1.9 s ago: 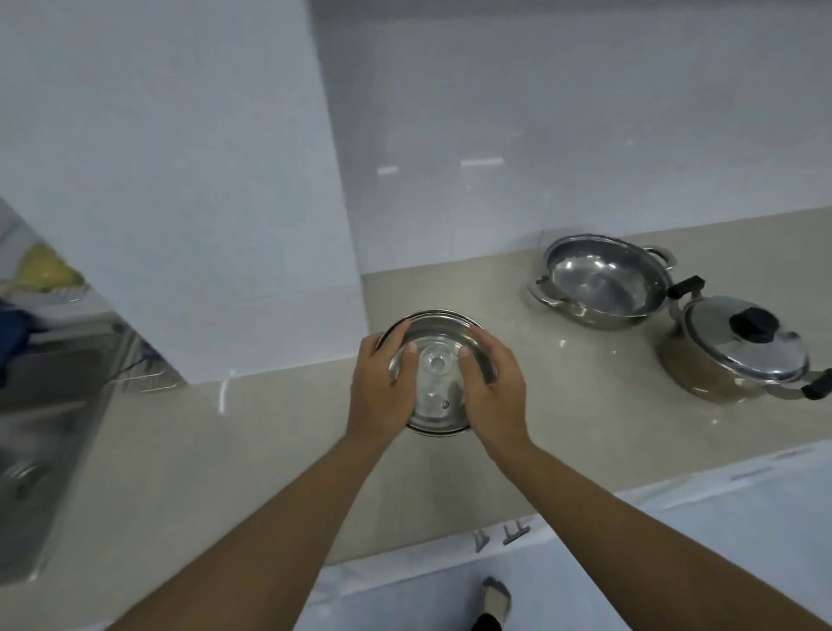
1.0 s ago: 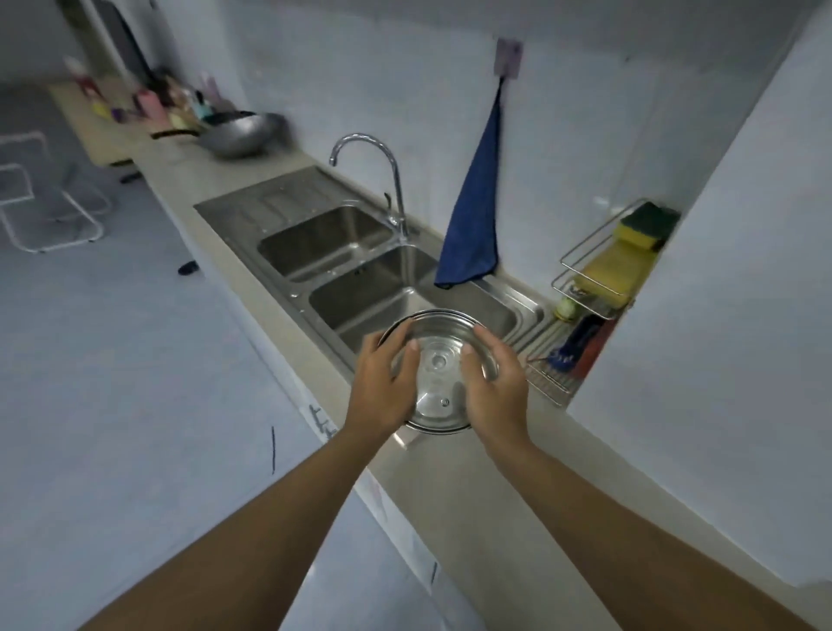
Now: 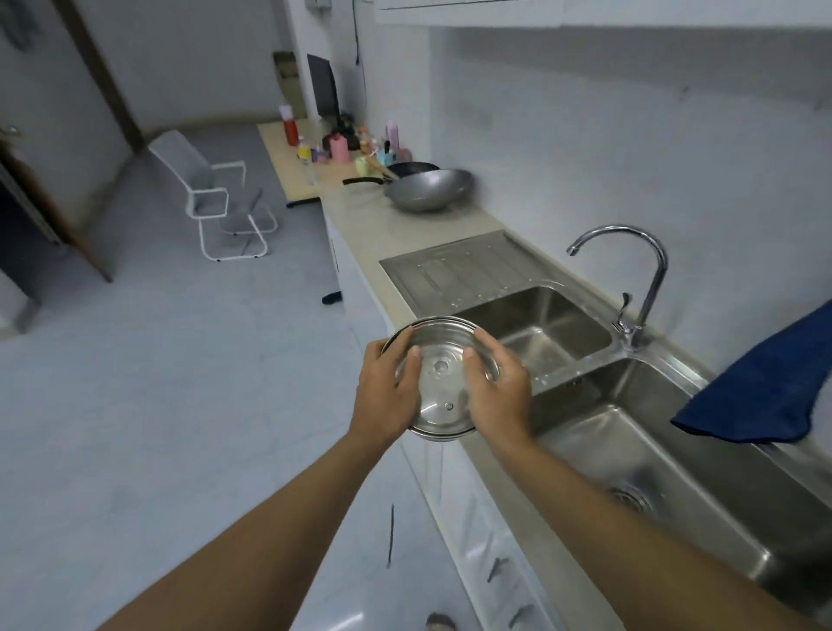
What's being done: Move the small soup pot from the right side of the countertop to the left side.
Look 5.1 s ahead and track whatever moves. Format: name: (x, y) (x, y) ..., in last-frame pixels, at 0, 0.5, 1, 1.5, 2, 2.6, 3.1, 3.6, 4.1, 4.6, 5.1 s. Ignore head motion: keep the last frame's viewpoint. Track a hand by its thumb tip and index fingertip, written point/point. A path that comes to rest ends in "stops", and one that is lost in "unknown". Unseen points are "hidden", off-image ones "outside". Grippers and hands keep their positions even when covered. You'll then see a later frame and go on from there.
small steel soup pot: (442, 377) (396, 282) (350, 234) (333, 200) (333, 180) (326, 174) (340, 171) (353, 179) (360, 180) (370, 173) (372, 175)
left hand: (415, 346)/(423, 320) (377, 263)/(383, 249) (339, 218)/(347, 210) (324, 188)/(332, 182) (324, 171)/(330, 168) (322, 166)/(328, 163) (339, 166)/(345, 167) (352, 173)/(357, 173) (358, 181)/(365, 173) (367, 167)/(376, 166) (370, 170)/(378, 165)
right hand: (470, 351)/(473, 330) (416, 263)/(418, 253) (370, 221)/(375, 213) (352, 192)/(355, 186) (349, 173)/(350, 168) (346, 173)/(346, 168) (354, 171)/(356, 165) (365, 177)/(371, 176) (368, 182)/(382, 178) (381, 177)/(393, 174) (383, 177)/(395, 174)

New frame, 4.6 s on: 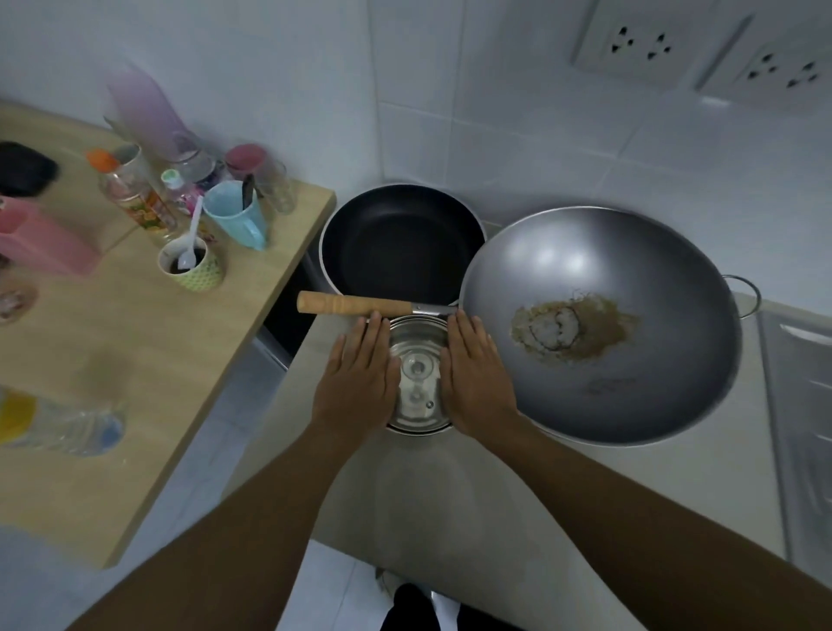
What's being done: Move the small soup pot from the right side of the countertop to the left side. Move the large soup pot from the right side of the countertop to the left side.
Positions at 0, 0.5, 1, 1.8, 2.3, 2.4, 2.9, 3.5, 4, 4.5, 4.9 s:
left hand: (394, 362)/(382, 319) (395, 355)/(383, 313) (436, 360)/(428, 342) (791, 581)/(738, 500) outside outside unknown
right hand: (445, 353)/(456, 315) (446, 349)/(455, 311) (490, 336)/(486, 323) outside unknown

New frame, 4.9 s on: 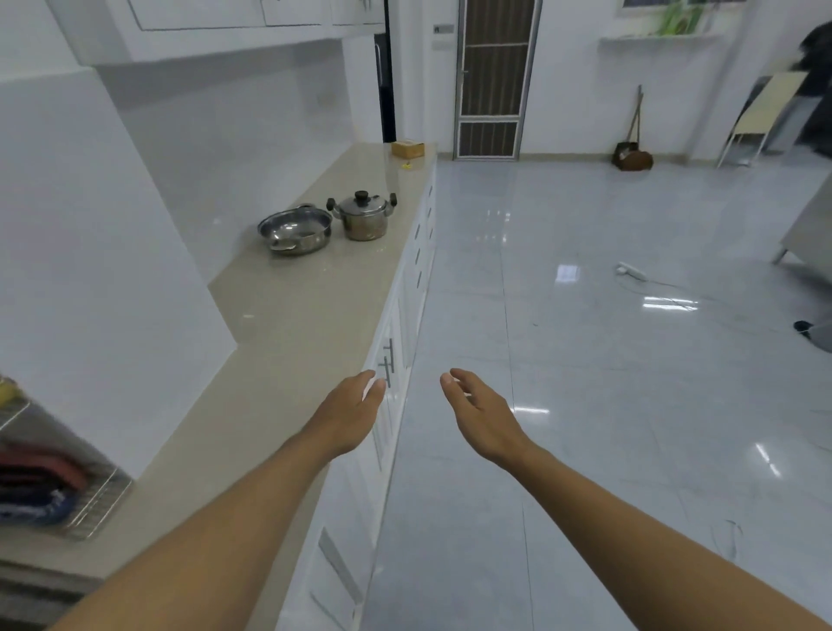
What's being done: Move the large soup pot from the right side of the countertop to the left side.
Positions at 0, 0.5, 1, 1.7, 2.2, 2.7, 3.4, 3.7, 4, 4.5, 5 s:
large lidded soup pot with black handles: (364, 216) (364, 216) (364, 216) (364, 216) (364, 216) (365, 214) (369, 221) (368, 228) (356, 241) (328, 294) (278, 387)
left hand: (379, 379)/(376, 375) (382, 293)/(377, 293) (389, 247)/(381, 250) (363, 207)/(362, 217) (347, 196)/(342, 203) (341, 201)/(329, 198) (340, 218)/(328, 207) (341, 229)/(327, 217) (331, 240)/(309, 230) (316, 303)/(281, 299) (284, 410)/(246, 429)
right hand: (447, 374)/(451, 367) (432, 284)/(436, 289) (427, 229)/(427, 239) (401, 198)/(404, 205) (385, 188)/(391, 190) (387, 195)/(390, 191) (385, 195)/(382, 192) (385, 202)/(380, 195) (371, 210)/(364, 204) (334, 247)/(319, 244) (262, 318)/(236, 321)

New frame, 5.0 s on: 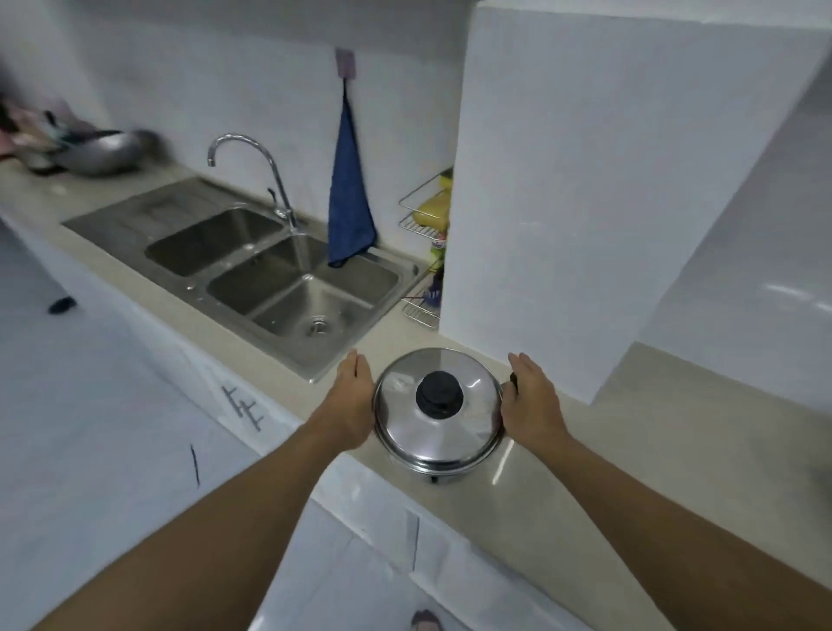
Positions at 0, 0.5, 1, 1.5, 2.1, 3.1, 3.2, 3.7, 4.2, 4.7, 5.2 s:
large lidded soup pot with black handles: (438, 410) (292, 360) (153, 331) (90, 294) (37, 261) outside outside outside (5, 186) (20, 179) (18, 172)
left hand: (365, 394)/(354, 359) (225, 356)/(195, 324) (62, 334)/(32, 296) (4, 299)/outside outside outside outside outside outside outside outside/(5, 142)
right hand: (513, 382)/(514, 357) (346, 314)/(339, 310) (198, 280)/(196, 266) (128, 246)/(128, 239) (73, 217)/(68, 219) (6, 171)/(12, 166) (8, 168)/(14, 163) (16, 165)/(27, 161) (24, 164)/(41, 161) (40, 162)/(54, 154) (23, 156)/(37, 156)

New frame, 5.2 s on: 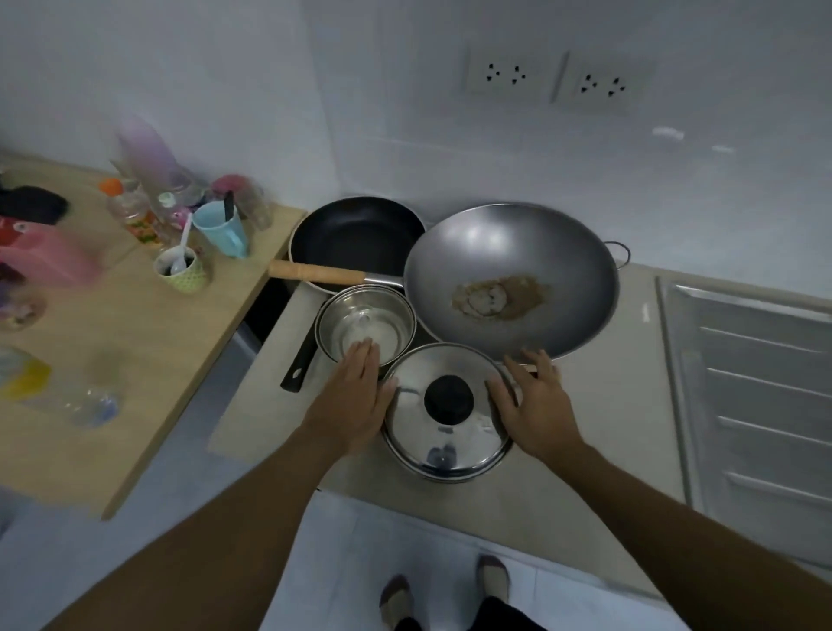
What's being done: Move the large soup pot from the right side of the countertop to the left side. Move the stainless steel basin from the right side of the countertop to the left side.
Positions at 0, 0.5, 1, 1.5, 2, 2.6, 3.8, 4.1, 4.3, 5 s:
left hand: (390, 377)/(372, 341) (392, 369)/(376, 338) (394, 360)/(388, 327) (598, 352)/(577, 310) outside outside unknown
right hand: (496, 384)/(504, 366) (488, 378)/(490, 366) (494, 374)/(518, 345) (756, 406)/(765, 386) outside outside unknown

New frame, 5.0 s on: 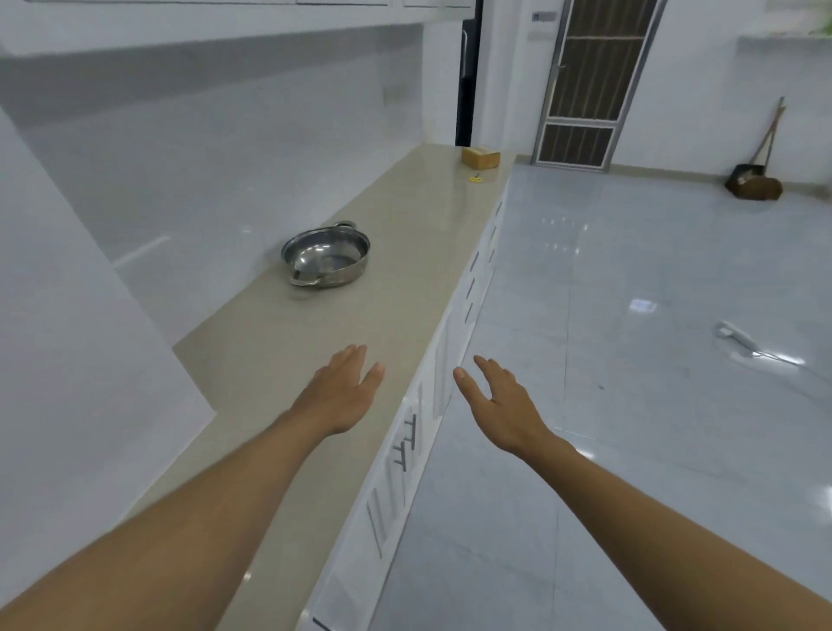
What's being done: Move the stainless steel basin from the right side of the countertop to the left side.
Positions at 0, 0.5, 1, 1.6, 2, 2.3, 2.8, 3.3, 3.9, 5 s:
two-handled stainless steel basin: (326, 256) (326, 256) (326, 256) (326, 256) (326, 258) (329, 264) (344, 290) (346, 301) (303, 362) outside
left hand: (378, 364)/(361, 345) (359, 295)/(343, 288) (336, 266)/(323, 270) (325, 265)/(308, 264) (324, 269)/(308, 276) (327, 274)/(311, 279) (318, 289)/(302, 281) (310, 300)/(292, 296) (266, 385)/(242, 387) unknown
right hand: (458, 370)/(475, 356) (425, 284)/(439, 282) (394, 247)/(403, 248) (378, 241)/(385, 243) (363, 245)/(367, 241) (360, 248)/(365, 242) (375, 255)/(375, 239) (375, 263)/(365, 252) (334, 304)/(313, 291) outside

